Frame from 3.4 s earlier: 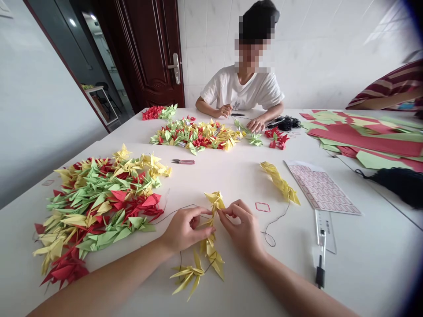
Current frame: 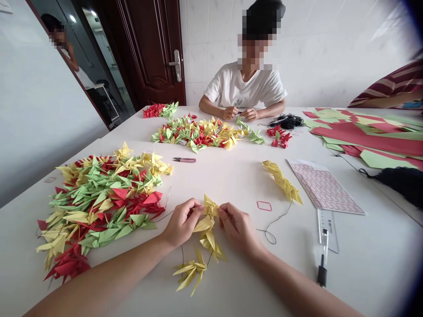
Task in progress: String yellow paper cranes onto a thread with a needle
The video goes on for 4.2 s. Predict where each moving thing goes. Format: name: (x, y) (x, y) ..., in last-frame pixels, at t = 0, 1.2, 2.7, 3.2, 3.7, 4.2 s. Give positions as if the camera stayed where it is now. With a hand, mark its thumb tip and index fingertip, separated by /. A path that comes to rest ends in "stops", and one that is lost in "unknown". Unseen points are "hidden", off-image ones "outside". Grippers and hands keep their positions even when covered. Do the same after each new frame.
left hand: (204, 206)/(200, 216) (209, 215)/(206, 225) (212, 221)/(210, 222) (207, 217)/(202, 220) (209, 218)/(205, 221) (210, 221)/(204, 223)
right hand: (219, 209)/(221, 222) (222, 213)/(228, 225) (218, 221)/(224, 236) (217, 220)/(222, 232) (218, 217)/(209, 212) (218, 215)/(214, 218)

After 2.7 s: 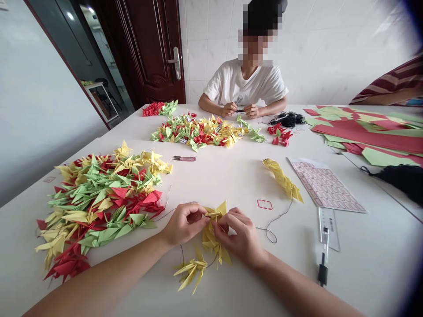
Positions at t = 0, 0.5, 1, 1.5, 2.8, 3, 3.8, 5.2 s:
left hand: (211, 220)/(209, 221) (207, 216)/(202, 219) (208, 217)/(204, 220) (210, 220)/(204, 222) (206, 214)/(204, 217) (209, 214)/(206, 219) (205, 211)/(201, 220) (207, 226)/(206, 222)
right hand: (217, 220)/(224, 235) (217, 219)/(222, 231) (218, 216)/(209, 211) (218, 214)/(214, 217) (222, 211)/(216, 213) (223, 212)/(217, 214) (217, 209)/(220, 210) (218, 207)/(222, 219)

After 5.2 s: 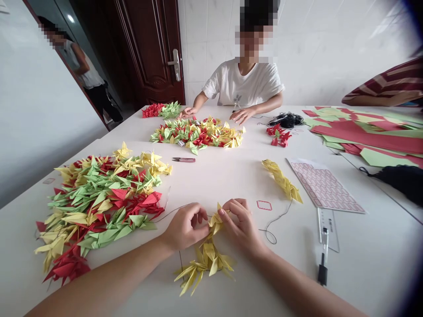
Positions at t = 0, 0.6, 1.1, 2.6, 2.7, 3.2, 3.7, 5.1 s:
left hand: (207, 227)/(206, 223) (208, 218)/(208, 218) (207, 211)/(205, 214) (208, 213)/(209, 213) (207, 214)/(209, 214) (205, 214)/(210, 212) (208, 215)/(209, 209) (207, 212)/(207, 215)
right hand: (218, 209)/(222, 221) (213, 217)/(211, 214) (218, 211)/(214, 214) (217, 212)/(214, 214) (216, 213)/(214, 214) (216, 214)/(213, 214) (215, 214)/(210, 216) (215, 214)/(214, 216)

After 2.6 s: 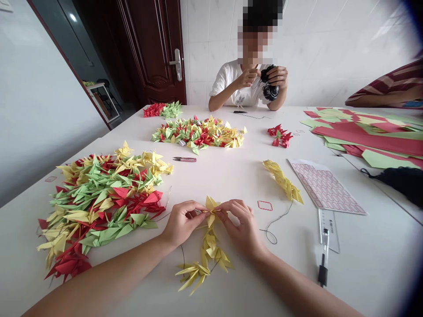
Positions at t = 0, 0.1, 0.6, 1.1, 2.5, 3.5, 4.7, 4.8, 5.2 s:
right hand: (218, 211)/(215, 213) (217, 213)/(215, 213) (217, 213)/(214, 213) (216, 214)/(211, 215) (216, 213)/(214, 215) (222, 209)/(218, 212) (222, 210)/(218, 213) (222, 209)/(217, 211) (213, 220)/(215, 218)

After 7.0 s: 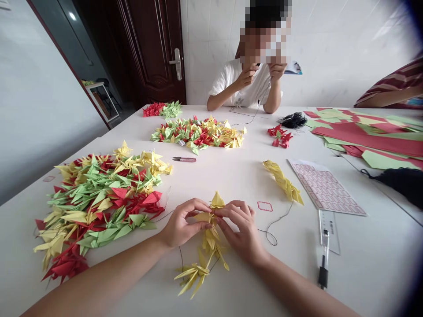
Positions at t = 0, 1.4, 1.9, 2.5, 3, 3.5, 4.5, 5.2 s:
left hand: (212, 225)/(211, 214) (209, 223)/(212, 213) (209, 214)/(212, 205) (209, 213)/(211, 204) (208, 210)/(210, 204) (211, 216)/(213, 207) (211, 217)/(212, 206) (213, 221)/(214, 210)
right hand: (218, 216)/(214, 216) (217, 218)/(213, 215) (214, 217)/(213, 213) (208, 224)/(208, 220) (210, 229)/(205, 231) (212, 219)/(214, 214) (217, 214)/(212, 211) (215, 215)/(212, 214)

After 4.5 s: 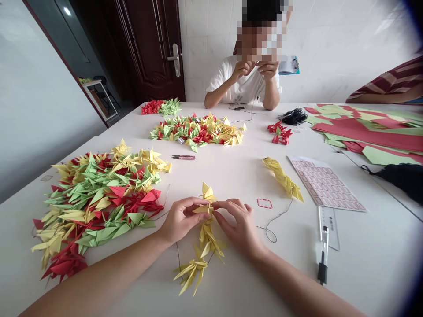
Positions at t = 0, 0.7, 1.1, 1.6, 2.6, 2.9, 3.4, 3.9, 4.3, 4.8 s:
left hand: (210, 215)/(211, 204) (211, 219)/(212, 208) (211, 218)/(213, 207) (210, 219)/(211, 210) (210, 218)/(211, 212) (211, 216)/(212, 205) (210, 220)/(211, 213) (205, 215)/(211, 211) (212, 222)/(212, 207) (206, 214)/(209, 214)

